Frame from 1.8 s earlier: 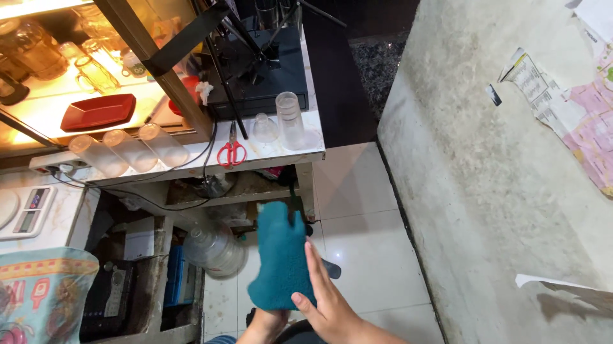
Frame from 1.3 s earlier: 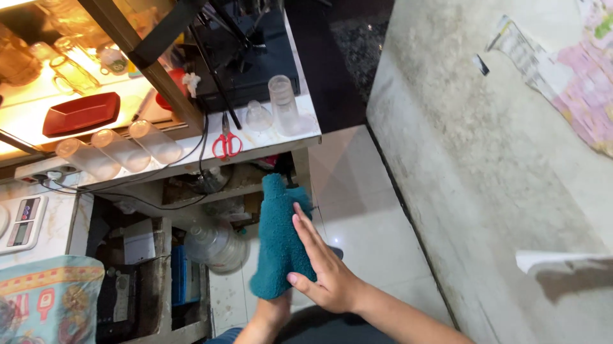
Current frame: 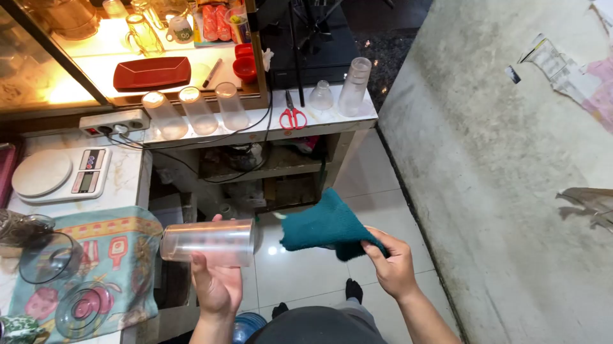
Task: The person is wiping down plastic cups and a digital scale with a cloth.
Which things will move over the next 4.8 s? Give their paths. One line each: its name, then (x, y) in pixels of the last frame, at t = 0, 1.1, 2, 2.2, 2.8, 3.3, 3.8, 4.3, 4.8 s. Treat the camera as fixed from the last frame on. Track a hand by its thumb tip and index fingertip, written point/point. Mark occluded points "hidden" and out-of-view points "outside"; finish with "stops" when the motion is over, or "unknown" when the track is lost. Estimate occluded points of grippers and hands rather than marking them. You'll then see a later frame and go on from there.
teal cloth: (328, 227) (322, 243) (349, 269) (304, 263) (315, 262) (279, 259) (295, 253) (359, 223) (370, 202)
clear plastic cup: (208, 243) (265, 256) (240, 252) (257, 254) (260, 251) (287, 262) (298, 257) (359, 223) (379, 209)
left hand: (201, 256)/(204, 223) (254, 263)/(267, 229) (227, 258)/(243, 227) (245, 264)/(261, 229) (245, 251)/(266, 231) (279, 274)/(291, 237) (300, 275)/(301, 232) (363, 251)/(339, 208) (390, 209)/(380, 197)
right hand: (364, 248)/(357, 235) (317, 294)/(314, 277) (383, 260)/(374, 242) (303, 311)/(300, 262) (318, 279)/(320, 255) (294, 326)/(280, 267) (303, 280)/(296, 242) (375, 234)/(359, 220) (383, 225)/(384, 206)

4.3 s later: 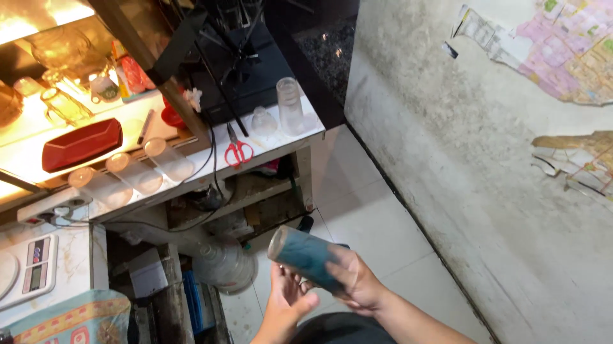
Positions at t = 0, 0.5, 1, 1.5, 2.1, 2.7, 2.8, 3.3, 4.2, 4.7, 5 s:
teal cloth: (310, 259) (318, 233) (336, 228) (311, 196) (298, 193) (303, 185) (295, 182) (282, 185) (309, 204) (301, 201) (290, 211)
clear plastic cup: (309, 260) (330, 238) (344, 220) (235, 207) (244, 128) (176, 122) (184, 131) (241, 131) (255, 123) stops
left hand: (312, 296)/(291, 245) (339, 237)/(334, 221) (361, 232)/(343, 200) (243, 200)/(232, 192) (257, 135)/(238, 119) (195, 130)/(167, 111) (197, 139)/(172, 119) (249, 141)/(234, 122) (257, 131)/(223, 103) (166, 148)/(122, 127) (176, 150)/(140, 134)
right hand: (327, 269)/(311, 255) (338, 254)/(332, 235) (358, 236)/(343, 223) (334, 198)/(322, 190) (316, 189)/(309, 182) (317, 183)/(314, 176) (309, 180)/(305, 174) (296, 184)/(291, 178) (325, 206)/(320, 197) (311, 193)/(315, 194) (295, 197)/(292, 206)

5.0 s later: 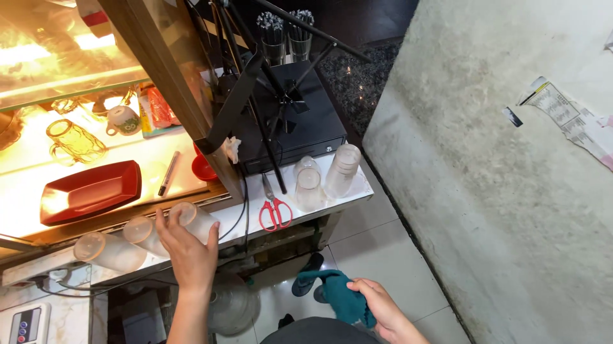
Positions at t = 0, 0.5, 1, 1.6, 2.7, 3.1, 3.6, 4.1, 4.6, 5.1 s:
teal cloth: (345, 297) (365, 288) (388, 311) (416, 336) outside outside (466, 340) (473, 342) outside outside
clear plastic cup: (195, 223) (218, 233) (280, 268) (354, 308) (370, 317) (392, 328) (399, 326) (396, 328) (390, 321) (379, 335)
left hand: (217, 225)/(177, 209) (229, 242)/(185, 226) (379, 321)/(359, 279) (377, 339)/(357, 307) outside/(369, 304) outside/(413, 314) outside/(427, 312) outside/(418, 312) outside/(396, 310) outside/(384, 303)
right hand: (352, 282)/(344, 288) (399, 294)/(372, 284) outside/(388, 303) outside/(417, 332) outside/(424, 329) outside/(441, 312) outside/(447, 299) outside/(451, 301) outside/(452, 307) outside/(419, 320)

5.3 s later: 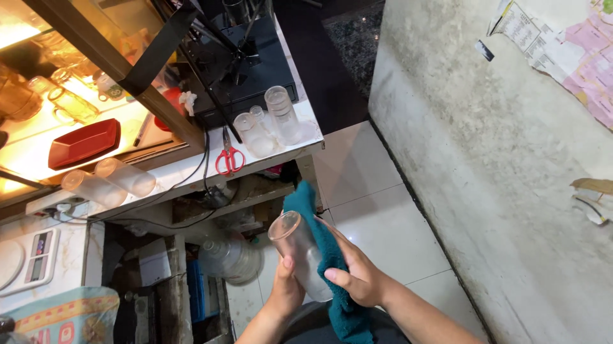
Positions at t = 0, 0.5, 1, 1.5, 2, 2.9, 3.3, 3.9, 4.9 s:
teal cloth: (332, 263) (291, 270) (257, 229) (227, 207) (238, 199) (238, 219) (229, 214) (228, 198) (225, 198)
clear plastic cup: (301, 255) (254, 225) (174, 190) (203, 184) (223, 190) (228, 211) (209, 205) (225, 193) (219, 194)
left hand: (287, 259)/(290, 217) (263, 248)/(237, 190) (194, 209)/(156, 177) (193, 186)/(221, 168) (202, 193)/(222, 167) (219, 203)/(240, 189) (203, 219)/(234, 184) (214, 210)/(243, 186) (226, 221)/(251, 185)
right hand: (329, 270)/(318, 221) (286, 226)/(272, 221) (272, 214)/(260, 216) (222, 241)/(225, 207) (237, 223)/(235, 197) (255, 241)/(246, 212) (240, 220)/(235, 202) (231, 208)/(226, 192) (237, 222)/(229, 200)

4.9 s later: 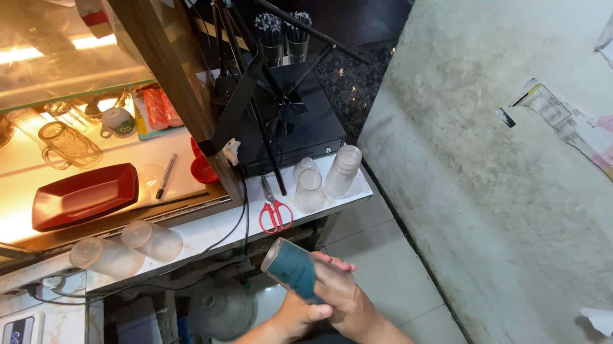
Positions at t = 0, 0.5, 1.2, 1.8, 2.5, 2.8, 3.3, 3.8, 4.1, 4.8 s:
teal cloth: (295, 271) (302, 279) (293, 270) (360, 296) (376, 292) (378, 296) (383, 297) (391, 301) (394, 296) (424, 335)
clear plastic cup: (306, 275) (303, 279) (302, 271) (301, 167) (297, 175) stops
clear plastic cup: (152, 241) (152, 241) (152, 241) (152, 241) (152, 241) (152, 241) (152, 228) (145, 232) (276, 270) (455, 334)
left hand: (329, 314)/(330, 257) (325, 318)/(326, 251) (326, 304)/(323, 253) (324, 182)/(296, 154) (315, 201)/(273, 169) (212, 222)/(184, 213) (175, 236)/(132, 228) (160, 230)/(122, 233) (256, 281)/(236, 259) (429, 328)/(422, 291)
right hand: (314, 302)/(303, 275) (316, 301)/(303, 272) (321, 294)/(310, 273) (373, 318)/(374, 297) (388, 310)/(382, 290) (392, 310)/(384, 291) (397, 314)/(384, 294) (407, 317)/(395, 297) (417, 312)/(404, 290) outside

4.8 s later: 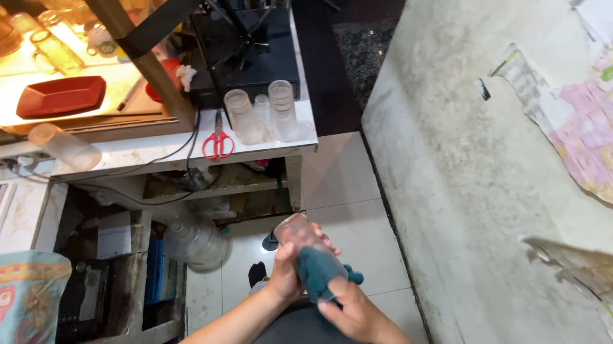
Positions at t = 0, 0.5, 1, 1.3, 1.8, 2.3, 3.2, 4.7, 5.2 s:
teal cloth: (320, 271) (347, 305) (328, 262) (331, 297) (319, 269) (316, 251) (298, 210) (326, 247) (309, 245)
clear plastic cup: (310, 251) (347, 302) (333, 267) (323, 291) (322, 272) (318, 257) (301, 212) (247, 113) (239, 113)
left hand: (289, 241)/(309, 219) (329, 319)/(360, 273) (325, 276)/(340, 253) (319, 321)/(350, 271) (329, 306)/(346, 261) (328, 273)/(340, 251) (311, 228)/(321, 223) (264, 134)/(244, 105) (233, 141)/(185, 106)
right hand: (326, 303)/(326, 284) outside/(333, 274) (334, 337)/(335, 262) (401, 296)/(326, 266) (361, 332)/(320, 261) outside/(312, 271) (299, 273)/(314, 217) (332, 267)/(345, 238) (320, 261)/(324, 234)

